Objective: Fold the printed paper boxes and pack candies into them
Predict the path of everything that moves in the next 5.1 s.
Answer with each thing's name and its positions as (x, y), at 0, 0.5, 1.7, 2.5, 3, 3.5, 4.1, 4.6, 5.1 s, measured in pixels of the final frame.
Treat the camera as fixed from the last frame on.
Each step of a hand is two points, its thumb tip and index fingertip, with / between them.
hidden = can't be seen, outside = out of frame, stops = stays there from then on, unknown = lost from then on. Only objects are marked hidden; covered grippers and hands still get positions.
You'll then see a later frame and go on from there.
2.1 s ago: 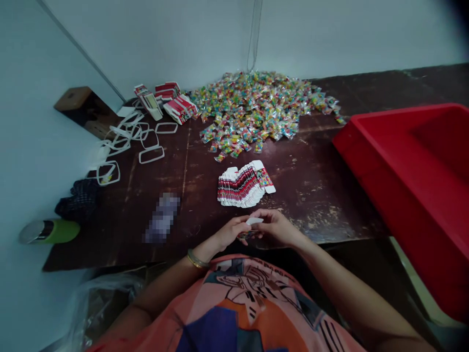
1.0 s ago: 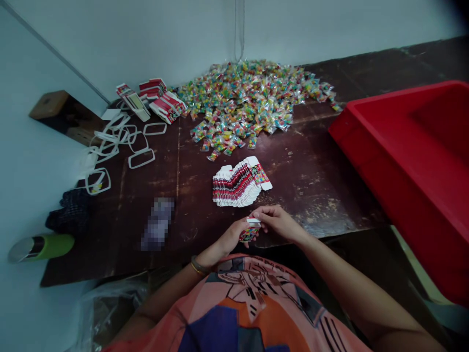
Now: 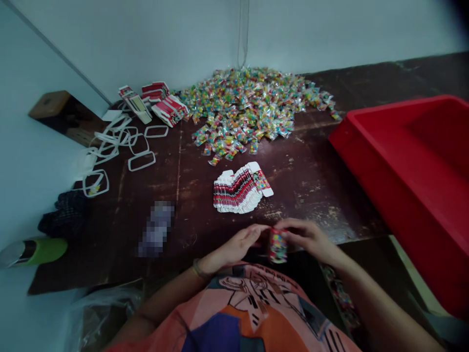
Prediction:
purple smartphone: (157, 229) (145, 225) (226, 233) (224, 231) (180, 223) (167, 217) stops
printed paper candy box: (262, 180) (262, 180) (262, 180) (262, 180) (260, 182) (255, 196) (249, 217) (250, 253) (245, 253)
left hand: (254, 227)/(262, 224) (154, 233)/(140, 224) (207, 222)/(238, 226) (205, 221)/(234, 220) (168, 216)/(177, 217) (151, 216)/(147, 208) (255, 220)/(258, 209) (260, 264)/(257, 261) (246, 250)/(240, 235)
right hand: (287, 237)/(278, 234) (279, 226)/(271, 217) (251, 227)/(251, 206) (252, 230)/(247, 227) (266, 192)/(266, 185) unknown

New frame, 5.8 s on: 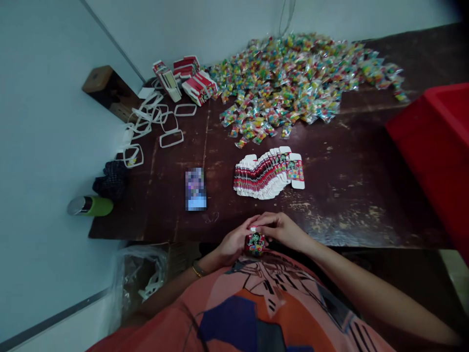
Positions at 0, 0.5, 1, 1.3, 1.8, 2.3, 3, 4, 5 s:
printed paper candy box: (256, 242) (254, 237) (224, 229) (245, 215) (253, 221) (247, 222) (261, 219) hidden hidden
printed paper candy box: (296, 170) (296, 170) (296, 170) (296, 170) (296, 170) (296, 170) (296, 170) (267, 202) (265, 235)
small clear candy packet: hidden hidden (285, 129) (258, 198) (254, 205) hidden hidden hidden hidden
left hand: (254, 233)/(261, 217) (256, 234)/(259, 217) (229, 239)/(231, 233) (249, 221)/(252, 211) (261, 226)/(261, 205) (249, 218)/(256, 214) (260, 216)/(266, 207) (269, 210)/(277, 207) (263, 232)/(262, 223)
right hand: (256, 230)/(251, 229) (260, 237)/(247, 233) (286, 132)/(282, 128) (268, 181)/(264, 178) (254, 198)/(254, 202) (248, 219)/(244, 213) (267, 213)/(262, 201) (289, 215)/(280, 208) (275, 225)/(274, 228)

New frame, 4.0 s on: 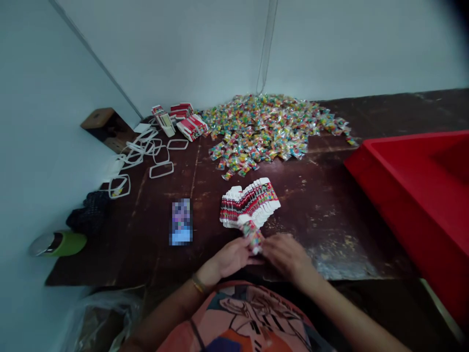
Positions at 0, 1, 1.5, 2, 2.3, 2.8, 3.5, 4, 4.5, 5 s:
printed paper candy box: (252, 237) (251, 274) (239, 284) (237, 281) (226, 278) (228, 246) (237, 273) (233, 267) (239, 261) hidden
small clear candy packet: hidden hidden hidden hidden (249, 168) (243, 227) hidden hidden hidden hidden
left hand: (253, 246)/(262, 241) (249, 271)/(247, 259) (237, 268)/(246, 251) (240, 279)/(245, 251) (228, 284)/(234, 265) (230, 252)/(230, 239) (245, 279)/(247, 259) (229, 255)/(245, 258) (237, 257)/(245, 247) (254, 250)/(263, 247)
right hand: (273, 250)/(264, 243) (259, 262)/(259, 265) (237, 268)/(236, 275) (243, 285)/(232, 282) (248, 180)/(243, 177) (244, 228)/(244, 225) (236, 256)/(234, 258) (240, 254)/(236, 245) (242, 248)/(235, 245) (315, 268)/(305, 265)

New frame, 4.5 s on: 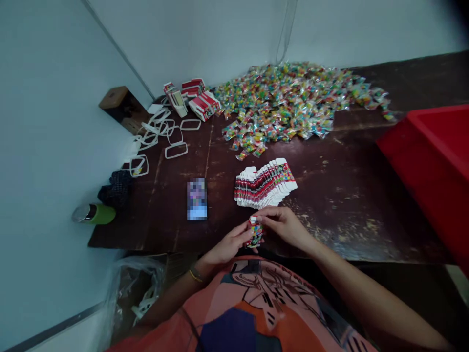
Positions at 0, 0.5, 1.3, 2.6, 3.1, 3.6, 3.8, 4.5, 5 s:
printed paper candy box: (287, 173) (287, 173) (269, 210) hidden hidden hidden (251, 229) (259, 226) (260, 225)
small clear candy packet: hidden hidden hidden hidden hidden (315, 154) (306, 196) hidden hidden
left hand: (252, 230)/(260, 223) (270, 224)/(278, 223) (271, 214)/(275, 209) unknown
right hand: (258, 222)/(250, 219) (333, 244)/(321, 241) (277, 219)/(271, 213) unknown

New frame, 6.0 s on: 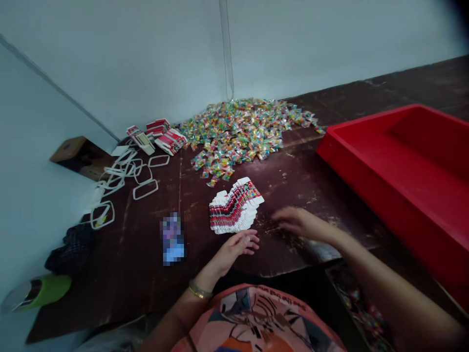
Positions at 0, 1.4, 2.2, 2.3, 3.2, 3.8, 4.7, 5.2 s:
printed paper candy box: (252, 191) (248, 262) (256, 285) (256, 285) (240, 281) (242, 250) (248, 261) (248, 255)
small clear candy packet: hidden hidden hidden hidden (254, 159) (276, 241) hidden hidden
right hand: (286, 228)/(275, 223) (252, 271)/(249, 273) (263, 271)/(257, 270) (258, 277)/(251, 272) (254, 168)/(253, 163) (281, 279)/(274, 253) (252, 252)/(252, 255) (253, 251)/(246, 249)

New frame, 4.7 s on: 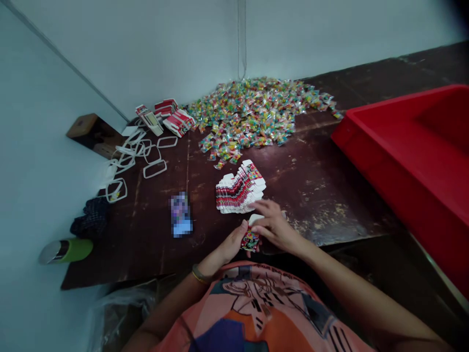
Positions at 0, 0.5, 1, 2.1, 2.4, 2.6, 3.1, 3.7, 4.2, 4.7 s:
printed paper candy box: (254, 173) (254, 173) (254, 173) (254, 173) (254, 173) (248, 175) (245, 184) (240, 196) (246, 193) (246, 197)
left hand: (246, 224)/(262, 242) (254, 225)/(261, 227) (259, 236)/(263, 226) (268, 227)/(273, 222) (257, 224)/(262, 222) (253, 226)/(258, 223) (249, 218)/(255, 216) (239, 206)/(241, 212) (243, 198)/(239, 206) (249, 209)/(246, 190)
right hand: (256, 230)/(255, 232) (257, 228)/(250, 226) (261, 222)/(256, 221) (333, 254)/(327, 252) (259, 187)/(261, 174) (255, 183)/(252, 181) (248, 194)/(253, 187) (244, 205)/(244, 200) (249, 193)/(250, 189) (243, 201)/(244, 192)

